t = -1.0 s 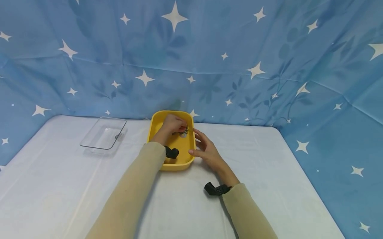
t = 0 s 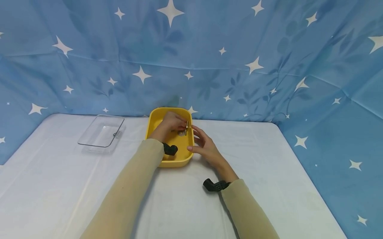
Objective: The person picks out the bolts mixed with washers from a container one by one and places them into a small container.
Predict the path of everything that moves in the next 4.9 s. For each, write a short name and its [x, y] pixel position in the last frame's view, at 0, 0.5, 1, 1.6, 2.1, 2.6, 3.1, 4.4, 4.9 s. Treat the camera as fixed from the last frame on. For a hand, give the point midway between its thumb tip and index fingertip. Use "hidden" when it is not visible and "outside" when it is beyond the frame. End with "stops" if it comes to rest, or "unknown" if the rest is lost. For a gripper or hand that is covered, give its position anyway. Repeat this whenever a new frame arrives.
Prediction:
silver bolt: [187, 125] [188, 125] [187, 124] [173, 118] [148, 115] [119, 118] [108, 127] [111, 137] hidden
left hand: [189, 123] [191, 123] [191, 122] [177, 114] [151, 113] [123, 115] [111, 125] [114, 136] [114, 133]

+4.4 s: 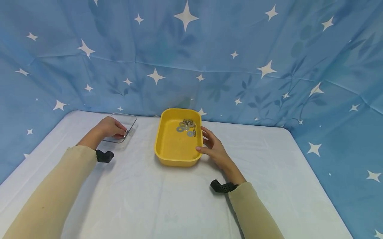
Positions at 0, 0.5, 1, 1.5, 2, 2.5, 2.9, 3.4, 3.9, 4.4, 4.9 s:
left hand: [127, 134] [128, 131] [148, 118] [175, 119] [189, 125] [195, 130] stops

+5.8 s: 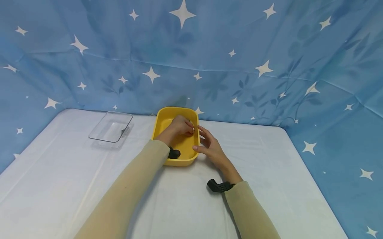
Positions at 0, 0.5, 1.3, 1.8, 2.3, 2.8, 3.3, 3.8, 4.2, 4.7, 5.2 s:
silver bolt: [194, 128] [191, 127] [168, 121] [143, 116] [126, 116] [123, 121] [124, 123] stops
left hand: [197, 130] [193, 127] [171, 121] [148, 116] [130, 114] [127, 120] [127, 124] [128, 124] [128, 124] [125, 123] [129, 111]

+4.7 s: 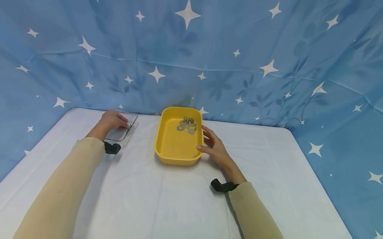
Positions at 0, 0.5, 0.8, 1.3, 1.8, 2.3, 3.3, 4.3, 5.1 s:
silver bolt: hidden hidden hidden hidden hidden hidden hidden [197, 127] [179, 119]
left hand: [130, 124] [134, 111] [147, 109] [170, 111] [187, 115] [197, 122] [199, 126] [201, 125] [183, 116]

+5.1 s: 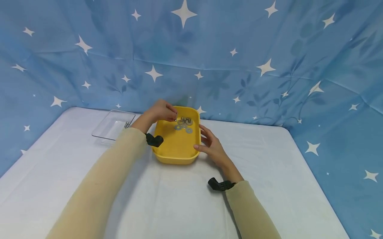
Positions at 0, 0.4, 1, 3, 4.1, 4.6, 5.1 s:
silver bolt: [176, 118] [159, 116] [137, 115] [123, 130] hidden hidden hidden
left hand: [180, 115] [163, 114] [141, 113] [123, 130] [146, 113] [167, 114] [186, 117]

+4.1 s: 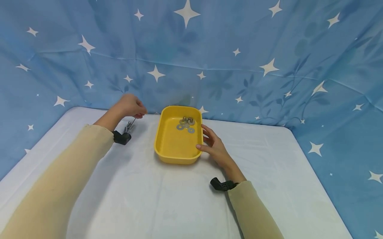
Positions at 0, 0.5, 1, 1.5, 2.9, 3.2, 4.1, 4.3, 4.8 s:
left hand: [148, 113] [170, 114] [188, 117] [194, 120] [198, 120] [199, 121] [201, 124] stops

